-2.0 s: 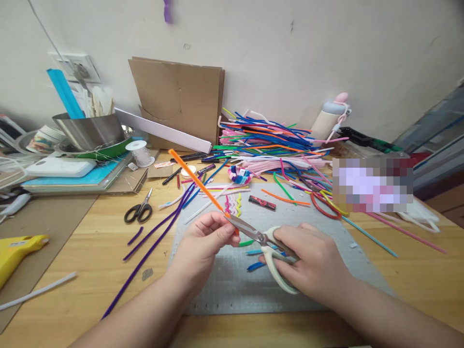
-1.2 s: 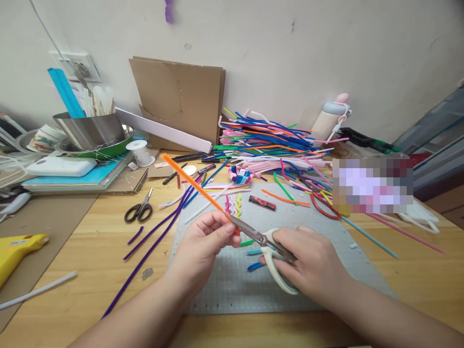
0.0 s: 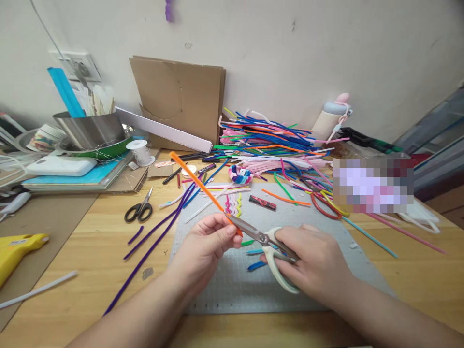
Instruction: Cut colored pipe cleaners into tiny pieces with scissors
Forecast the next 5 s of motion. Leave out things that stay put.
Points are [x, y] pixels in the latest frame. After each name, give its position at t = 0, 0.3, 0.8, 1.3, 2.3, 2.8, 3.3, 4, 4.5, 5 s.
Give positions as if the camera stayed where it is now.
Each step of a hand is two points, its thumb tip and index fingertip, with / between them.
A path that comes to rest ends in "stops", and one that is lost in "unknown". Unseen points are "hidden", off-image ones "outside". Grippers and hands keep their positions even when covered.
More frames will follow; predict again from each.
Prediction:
orange pipe cleaner: [207, 191] [207, 192] [207, 189] [209, 187] [209, 187] [207, 189] [208, 189] [202, 199] [198, 203] [198, 203]
left hand: [239, 227]/[234, 228] [240, 227]/[234, 226] [239, 223]/[235, 222] [239, 226]/[232, 225] [238, 225]/[235, 226] [239, 226]/[234, 226] [239, 225]/[233, 225] [211, 205]/[213, 201] [211, 207]/[211, 206] [211, 206]/[210, 206]

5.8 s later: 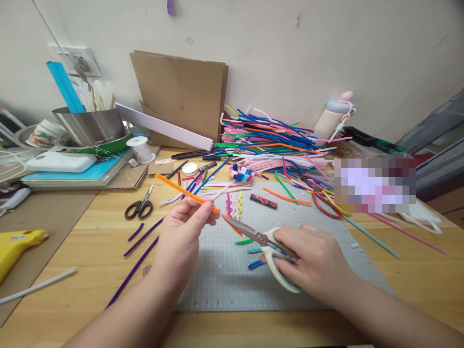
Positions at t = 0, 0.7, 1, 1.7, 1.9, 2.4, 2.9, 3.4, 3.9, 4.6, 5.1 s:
orange pipe cleaner: [200, 201] [199, 202] [199, 202] [203, 203] [201, 203] [204, 204] [209, 208] [209, 208] [205, 207] stops
white-handled scissors: [262, 240] [269, 233] [265, 234] [264, 236] stops
right hand: [270, 252]/[283, 256] [270, 246]/[282, 243] [271, 245]/[281, 246] [271, 246]/[281, 249] [271, 246]/[279, 247] [269, 247]/[276, 247] [271, 245]/[278, 247] [272, 243]/[282, 250] stops

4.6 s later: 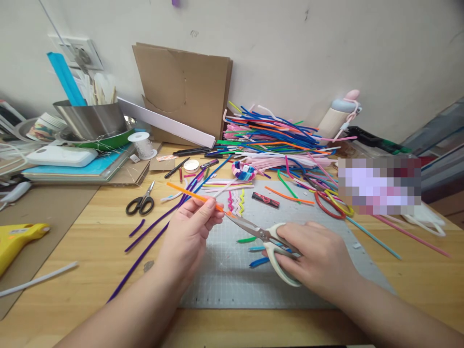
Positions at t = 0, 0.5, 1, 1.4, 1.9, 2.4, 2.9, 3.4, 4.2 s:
orange pipe cleaner: [207, 203] [207, 203] [206, 203] [203, 201] [203, 201] [205, 203] [210, 204] [233, 218] [210, 207]
white-handled scissors: [265, 236] [265, 236] [271, 234] [265, 235] [265, 234] [265, 235] [280, 226] [268, 217] [282, 222]
left hand: [217, 198]/[214, 202] [217, 198]/[213, 203] [217, 199]/[215, 204] [217, 200]/[216, 205] [218, 200]/[215, 205] [217, 199]/[214, 205] [221, 200]/[218, 208] [243, 219]/[239, 221] [232, 209]/[232, 212]
right hand: [272, 247]/[283, 250] [271, 248]/[284, 252] [272, 247]/[284, 245] [273, 245]/[283, 248] [273, 244]/[283, 249] [272, 245]/[283, 250] [275, 240]/[287, 243] [266, 245]/[262, 238] [276, 243]/[287, 237]

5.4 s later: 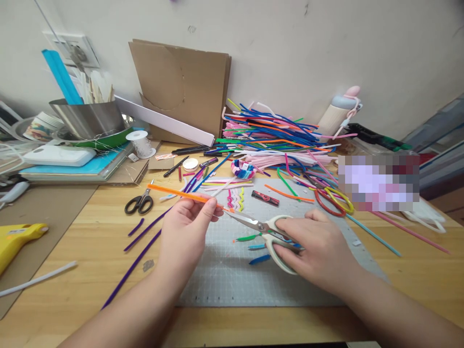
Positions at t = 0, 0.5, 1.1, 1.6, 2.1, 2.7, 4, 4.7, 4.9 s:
orange pipe cleaner: [197, 198] [197, 199] [231, 218] [233, 207] [210, 186] [211, 187] [234, 213] [224, 209] [213, 201]
white-handled scissors: [263, 227] [263, 227] [269, 216] [263, 216] [295, 193] [283, 206] [272, 213] [285, 206] [280, 210]
left hand: [218, 198]/[216, 202] [217, 198]/[215, 202] [246, 221]/[242, 222] [259, 234]/[257, 235] [226, 205]/[219, 204] [224, 205]/[220, 204] [250, 225]/[244, 221] [231, 208]/[227, 210] [220, 199]/[216, 201]
right hand: [275, 242]/[279, 239] [275, 241]/[284, 246] [268, 246]/[263, 232] [264, 246]/[257, 239] [301, 208]/[280, 207] [280, 213]/[263, 209] [260, 244]/[262, 231] [273, 228]/[275, 214] [272, 232]/[275, 215]

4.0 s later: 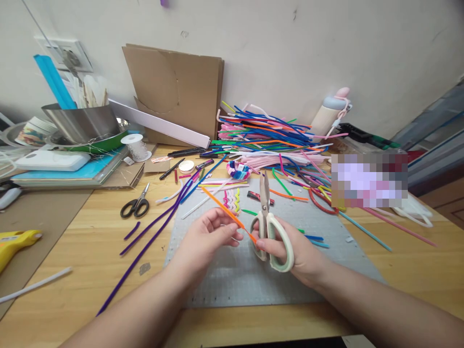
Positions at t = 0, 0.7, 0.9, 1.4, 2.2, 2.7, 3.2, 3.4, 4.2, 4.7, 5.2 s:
orange pipe cleaner: [228, 214] [219, 210] [207, 203] [209, 204] [217, 209] [214, 208] [214, 208] [214, 208] [215, 208] [214, 205] [219, 209]
white-handled scissors: [265, 213] [278, 206] [274, 210] [253, 223] stops
left hand: [243, 225]/[238, 221] [225, 209]/[222, 212] [214, 201]/[211, 203] [215, 202]/[212, 204] [224, 207]/[221, 208] [225, 207]/[219, 207] [223, 207]/[219, 207] [224, 207]/[220, 207] [211, 199]/[212, 201] [202, 193]/[197, 195] [215, 200]/[209, 202]
right hand: [254, 243]/[256, 231] [267, 227]/[269, 214] [266, 232]/[270, 215] [260, 241]/[259, 226] [261, 241]/[260, 226] [261, 242]/[261, 229] [259, 243]/[260, 230] [260, 243]/[260, 231] [261, 240]/[267, 238] [263, 239]/[268, 238] [262, 242]/[264, 235]

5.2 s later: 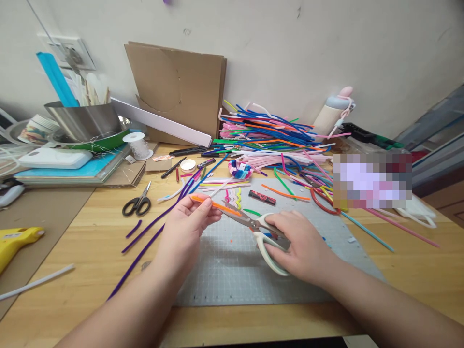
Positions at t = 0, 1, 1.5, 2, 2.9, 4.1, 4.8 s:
left hand: [218, 198]/[211, 201] [203, 190]/[206, 195] [212, 195]/[216, 201] [213, 197]/[209, 201] [217, 199]/[212, 203] [220, 200]/[215, 204] [221, 201]/[216, 205]

